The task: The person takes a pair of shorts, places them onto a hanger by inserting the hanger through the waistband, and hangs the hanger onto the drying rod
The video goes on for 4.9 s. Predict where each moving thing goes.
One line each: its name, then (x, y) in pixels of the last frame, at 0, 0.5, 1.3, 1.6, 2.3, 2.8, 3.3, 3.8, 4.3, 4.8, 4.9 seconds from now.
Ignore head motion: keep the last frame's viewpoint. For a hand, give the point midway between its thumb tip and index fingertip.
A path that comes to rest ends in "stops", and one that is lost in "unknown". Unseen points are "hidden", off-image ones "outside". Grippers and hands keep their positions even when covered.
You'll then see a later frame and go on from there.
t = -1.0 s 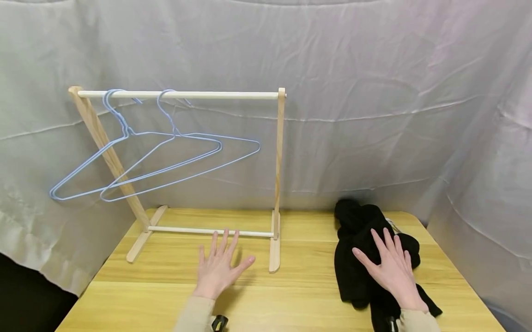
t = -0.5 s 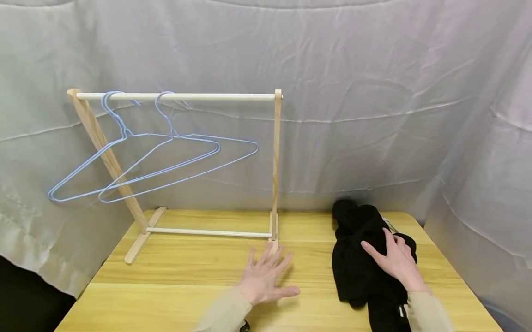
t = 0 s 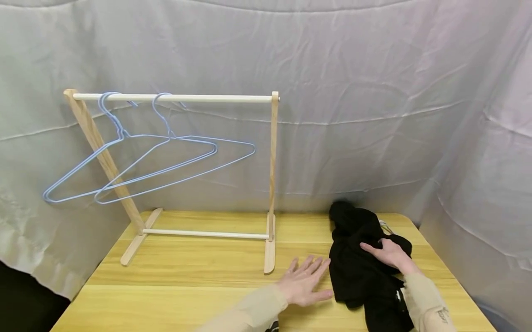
black shorts with white drawstring: (364, 260) (361, 265) (322, 263) (294, 271) (295, 276) (294, 275) (281, 259) (275, 277) stops
left hand: (334, 275) (345, 277) (290, 235) (259, 234) (278, 239) (274, 237) (240, 221) (201, 244) (258, 236) (265, 237) (266, 238)
right hand: (373, 242) (365, 254) (351, 235) (337, 259) (349, 249) (340, 253) (355, 223) (340, 248) (347, 249) (350, 267) (350, 268)

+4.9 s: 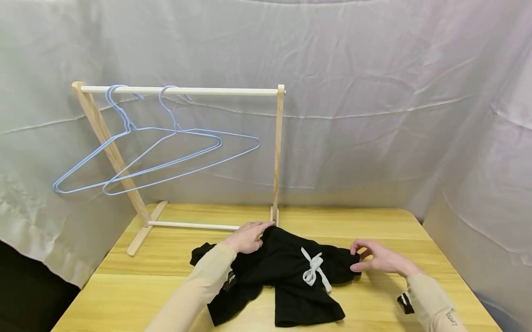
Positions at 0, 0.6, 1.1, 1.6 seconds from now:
left hand: (269, 231) (267, 245) (267, 246) unknown

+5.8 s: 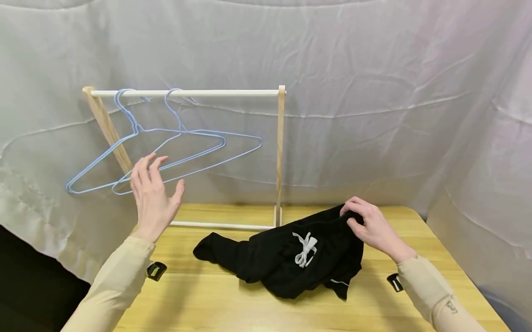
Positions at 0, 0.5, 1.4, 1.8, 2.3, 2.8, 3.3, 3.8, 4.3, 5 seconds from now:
light blue wire hanger: (185, 150) (185, 150) (190, 152) (193, 152) (195, 152) (186, 143) (178, 155) (179, 172) (177, 182) (224, 204)
left hand: (176, 170) (163, 168) (146, 171) (149, 176) (153, 174) (141, 171) (131, 184) (126, 200) (126, 210) (167, 211)

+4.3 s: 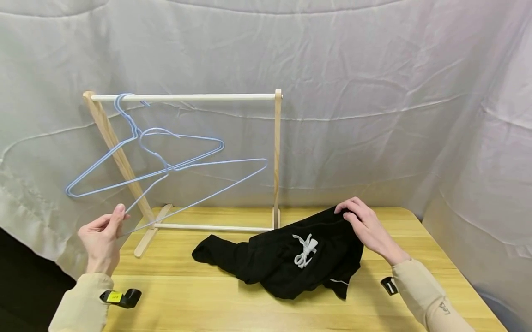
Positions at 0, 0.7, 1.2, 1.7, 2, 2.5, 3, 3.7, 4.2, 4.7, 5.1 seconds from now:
light blue wire hanger: (176, 184) (222, 205) (245, 210) (258, 210) (267, 209) (275, 211) (280, 211) (282, 210) (297, 208) (302, 218) (310, 211)
left hand: (126, 212) (166, 213) (189, 212) (202, 210) (210, 209) (220, 210) (225, 211) (228, 210) (240, 202) (244, 202) (259, 219)
right hand: (342, 212) (341, 213) (339, 212) (336, 212) (334, 211) (332, 207) (330, 204) (326, 194) (313, 188) (310, 202) (320, 198)

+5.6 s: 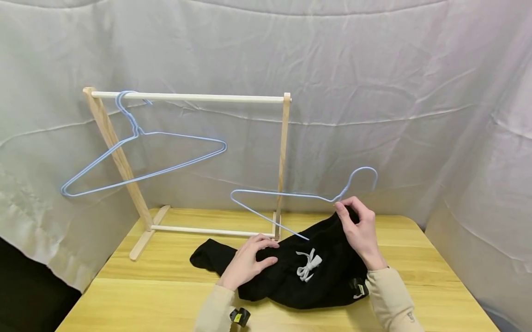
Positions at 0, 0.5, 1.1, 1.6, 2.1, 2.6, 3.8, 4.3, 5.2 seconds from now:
black shorts with white drawstring: (304, 267) (304, 268) (304, 268) (302, 268) (299, 266) (299, 268) (295, 274) (291, 280) (292, 281)
light blue wire hanger: (322, 219) (329, 220) (337, 222) (335, 228) (335, 234) (337, 238) (311, 250) (294, 255) (293, 250)
left hand: (280, 253) (264, 269) (256, 253) (249, 238) (246, 233) (247, 236) (258, 239) (275, 246) (269, 243)
right hand: (338, 206) (345, 207) (355, 210) (351, 217) (347, 226) (349, 230) (320, 237) (300, 240) (314, 239)

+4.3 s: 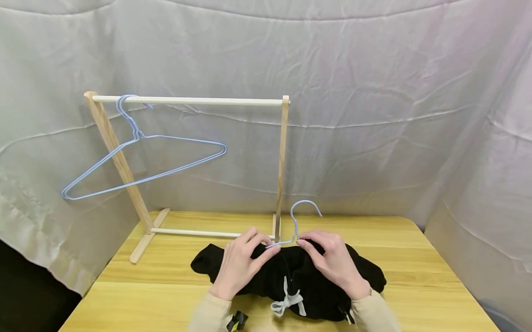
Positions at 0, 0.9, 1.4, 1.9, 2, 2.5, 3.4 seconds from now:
light blue wire hanger: (294, 256) (293, 251) (293, 251) (292, 248) (291, 246) (281, 241) hidden
left hand: (275, 248) (269, 244) (266, 246) (271, 240) (271, 239) (270, 232) unknown
right hand: (299, 241) (313, 240) (314, 241) (314, 237) (313, 235) (304, 227) unknown

